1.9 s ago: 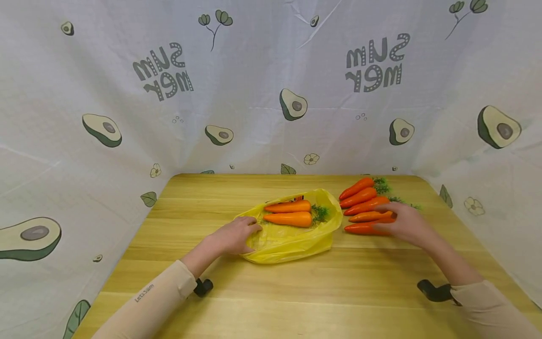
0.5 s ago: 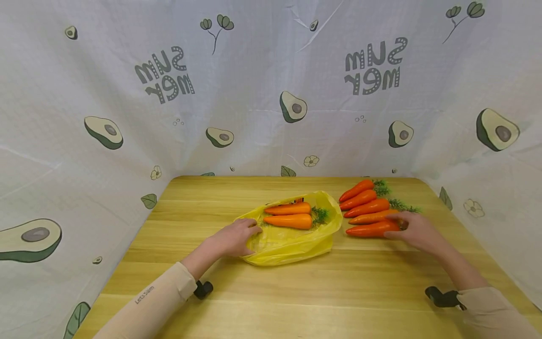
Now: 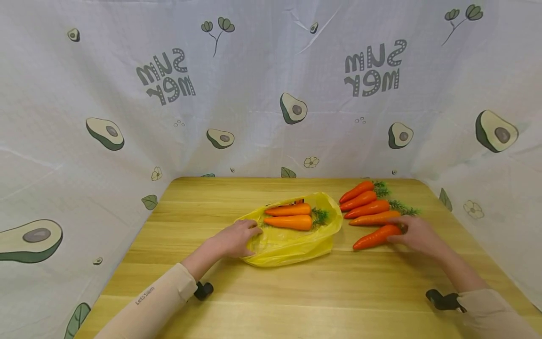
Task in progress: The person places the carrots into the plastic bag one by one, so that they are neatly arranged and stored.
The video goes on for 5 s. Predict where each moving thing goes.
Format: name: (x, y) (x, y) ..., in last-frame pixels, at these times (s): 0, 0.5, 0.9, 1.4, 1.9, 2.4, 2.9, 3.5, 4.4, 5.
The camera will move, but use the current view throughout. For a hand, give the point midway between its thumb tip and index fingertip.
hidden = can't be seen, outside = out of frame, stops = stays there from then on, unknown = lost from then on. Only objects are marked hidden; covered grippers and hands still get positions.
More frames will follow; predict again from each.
red-orange carrot: (379, 237) (379, 238) (377, 237) (377, 239) (378, 240) (376, 238) (372, 230) (373, 221) (351, 213) (335, 210)
right hand: (397, 232) (399, 235) (399, 236) (398, 237) (399, 238) (398, 237) (396, 232) (397, 223) (373, 214) (356, 213)

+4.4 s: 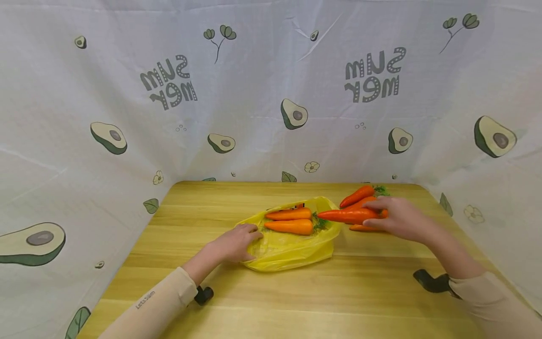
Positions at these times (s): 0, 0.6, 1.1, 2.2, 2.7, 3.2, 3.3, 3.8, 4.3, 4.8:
red-orange carrot: (351, 217) (335, 214) (316, 214) (286, 213) (283, 218) (286, 228) (286, 228) (289, 233) stops
right hand: (373, 218) (356, 217) (339, 213) (308, 215) (304, 220) (307, 228) (307, 229) (310, 233) (310, 238) (312, 239)

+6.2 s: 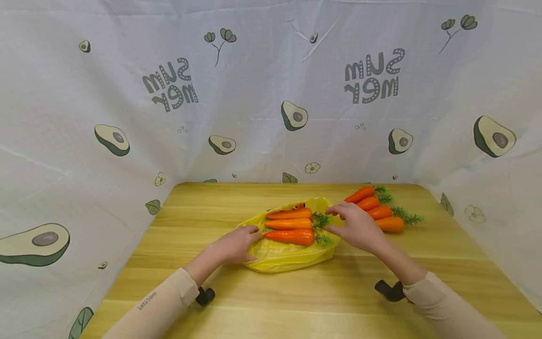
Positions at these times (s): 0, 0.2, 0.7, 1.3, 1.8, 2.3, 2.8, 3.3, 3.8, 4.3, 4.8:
right hand: (337, 223) (346, 219) (366, 216) (383, 216) (394, 217) (400, 221) (402, 224) (404, 226) stops

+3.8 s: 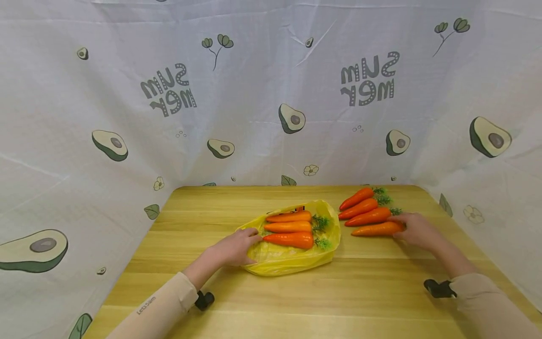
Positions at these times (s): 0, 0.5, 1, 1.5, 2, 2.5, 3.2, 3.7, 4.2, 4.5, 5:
light orange carrot: (379, 229) (378, 230) (379, 228) (376, 224) (373, 220) (370, 216) (361, 214) (349, 214) (335, 217) (323, 218) (303, 225)
right hand: (403, 230) (403, 231) (403, 230) (401, 226) (398, 222) (393, 217) (384, 216) (373, 218) (357, 220) (346, 222) (330, 229)

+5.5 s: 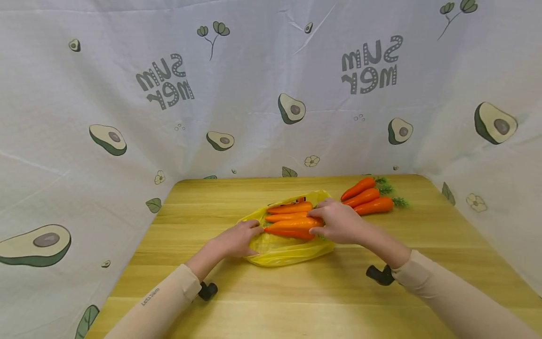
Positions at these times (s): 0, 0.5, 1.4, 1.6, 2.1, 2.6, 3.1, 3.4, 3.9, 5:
light orange carrot: (296, 224) (290, 231) (287, 241) (286, 243) stops
right hand: (319, 227) (313, 236) (310, 247) (310, 248) (308, 248) (308, 247) (307, 248) (309, 242) (328, 221) (376, 203)

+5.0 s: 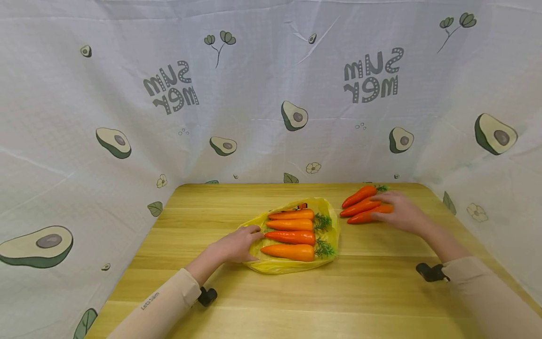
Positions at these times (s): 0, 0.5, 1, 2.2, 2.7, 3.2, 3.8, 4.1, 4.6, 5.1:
red-orange carrot: (372, 215) (373, 214) (373, 215) (374, 217) (374, 219) (375, 220) (377, 221) (376, 217) (374, 209) (365, 204)
right hand: (377, 210) (390, 210) (393, 211) (395, 213) (396, 217) unknown

